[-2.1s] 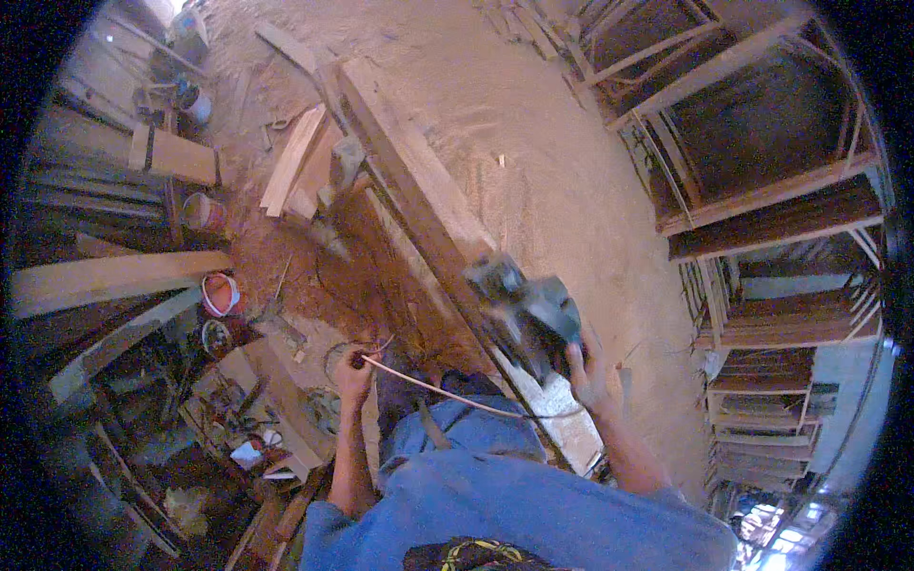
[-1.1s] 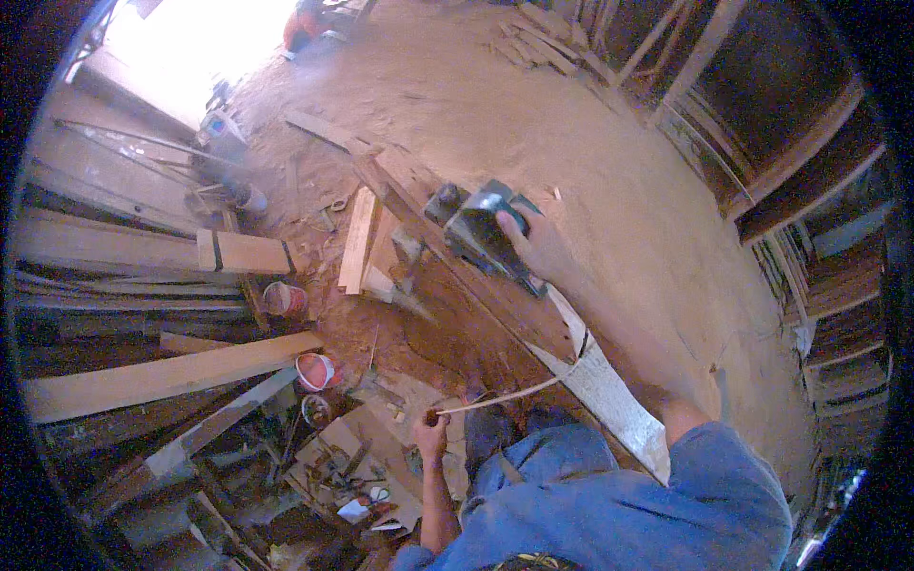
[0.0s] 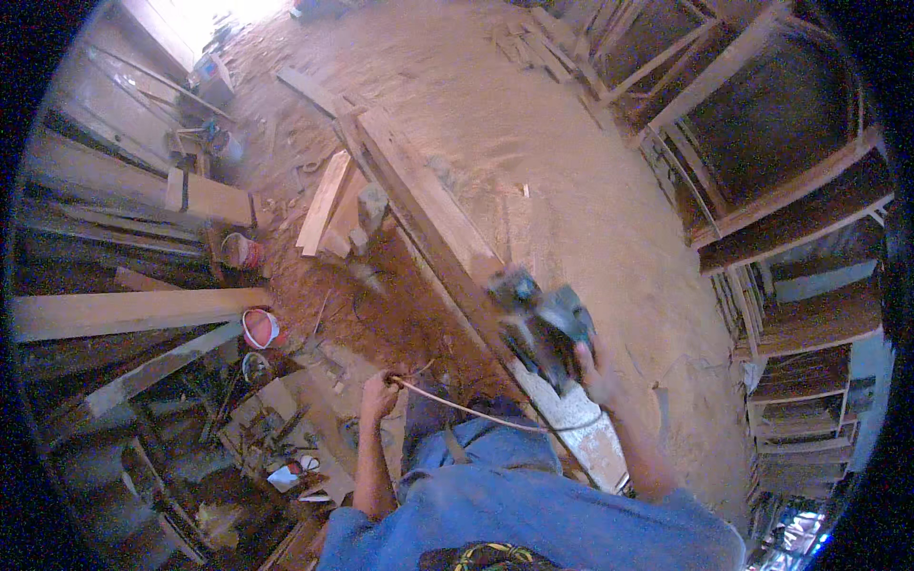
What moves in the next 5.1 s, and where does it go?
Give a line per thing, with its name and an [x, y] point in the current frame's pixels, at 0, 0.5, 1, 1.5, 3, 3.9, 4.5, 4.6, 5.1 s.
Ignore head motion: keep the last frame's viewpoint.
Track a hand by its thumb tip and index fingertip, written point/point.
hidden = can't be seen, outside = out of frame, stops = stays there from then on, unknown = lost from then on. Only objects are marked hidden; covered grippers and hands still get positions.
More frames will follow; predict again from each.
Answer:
dark green electric hand planer: [543, 325] [588, 397] [584, 417] [586, 412] [588, 406] [585, 388] [548, 344] [550, 337] [539, 337]
squared wooden beam: [428, 217] [428, 217] [425, 213] [413, 175] [410, 169] [432, 222] [427, 214] stops
left hand: [392, 383]/[394, 370] [515, 340]/[481, 290] [499, 318]/[447, 272] [458, 229]/[403, 194] [437, 210]/[399, 194] [500, 331]/[483, 285] [517, 329]/[522, 295] [518, 326]/[527, 292] [501, 316]/[517, 290]
right hand: [577, 344]/[577, 328] [606, 396]/[606, 392] [600, 401]/[603, 394] [599, 394]/[603, 388] [601, 387]/[605, 382] [590, 411]/[601, 397] [573, 357]/[563, 339] [575, 351]/[563, 334] [562, 347]/[554, 329]

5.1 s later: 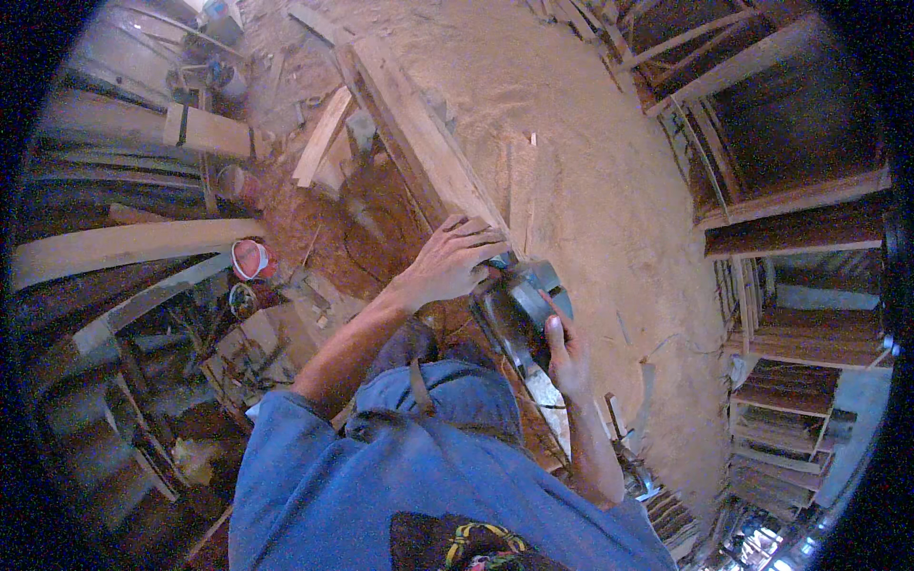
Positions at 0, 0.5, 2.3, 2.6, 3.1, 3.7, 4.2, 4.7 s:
dark green electric hand planer: [526, 303] [522, 321] [430, 106] [488, 182] [581, 412] [555, 393] [490, 215] [404, 97]
white power cord: hidden [549, 430] [471, 318] [476, 358] [511, 480] [496, 496] [478, 419] [414, 327]
left hand: [487, 273]/[507, 247] [412, 308]/[403, 294] [449, 373]/[441, 352] [420, 367]/[415, 354] [453, 410]/[456, 398] [429, 424]/[433, 411] [416, 403]/[416, 386] [403, 375]/[402, 356]
right hand: [548, 318]/[543, 296] [561, 335]/[544, 318] [485, 120]/[493, 109] [529, 172]/[528, 153] [611, 453]/[613, 431] [596, 421]/[595, 393] [540, 212]/[545, 190] [448, 65]/[466, 65]

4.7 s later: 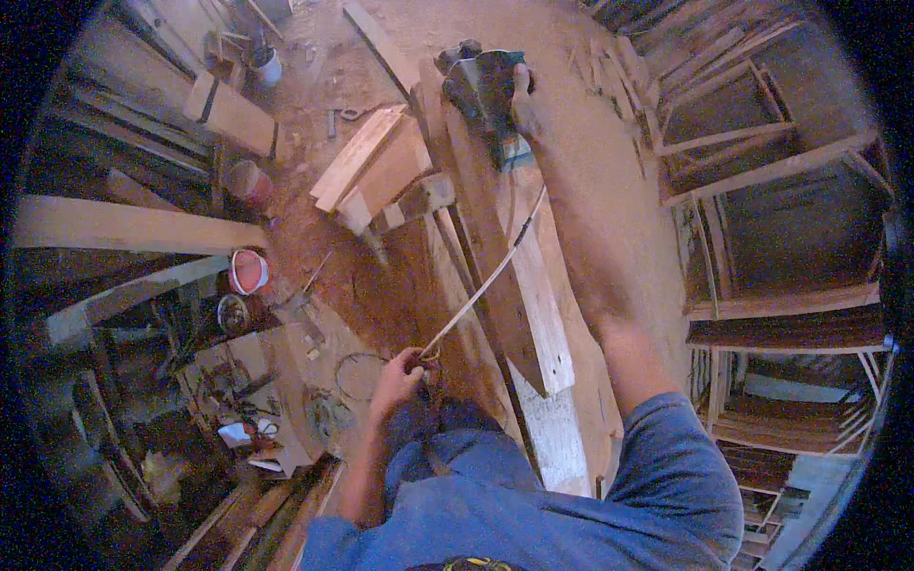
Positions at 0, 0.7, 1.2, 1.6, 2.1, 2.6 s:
dark green electric hand planer: [486, 97] [589, 416] [582, 410] [571, 384] [517, 242] [509, 134]
white power cord: [483, 288] [512, 466] [507, 467] [502, 458] [494, 399] [496, 322]
left hand: [421, 368]/[420, 350] [449, 422]/[454, 409] [445, 428]/[449, 415] [433, 441]/[435, 421] [407, 428]/[410, 410] [416, 392]/[417, 373]
right hand: [534, 78]/[539, 85] [618, 451]/[617, 432] [616, 447]/[613, 428] [618, 407]/[611, 383] [573, 238]/[572, 234] [547, 135]/[545, 141]

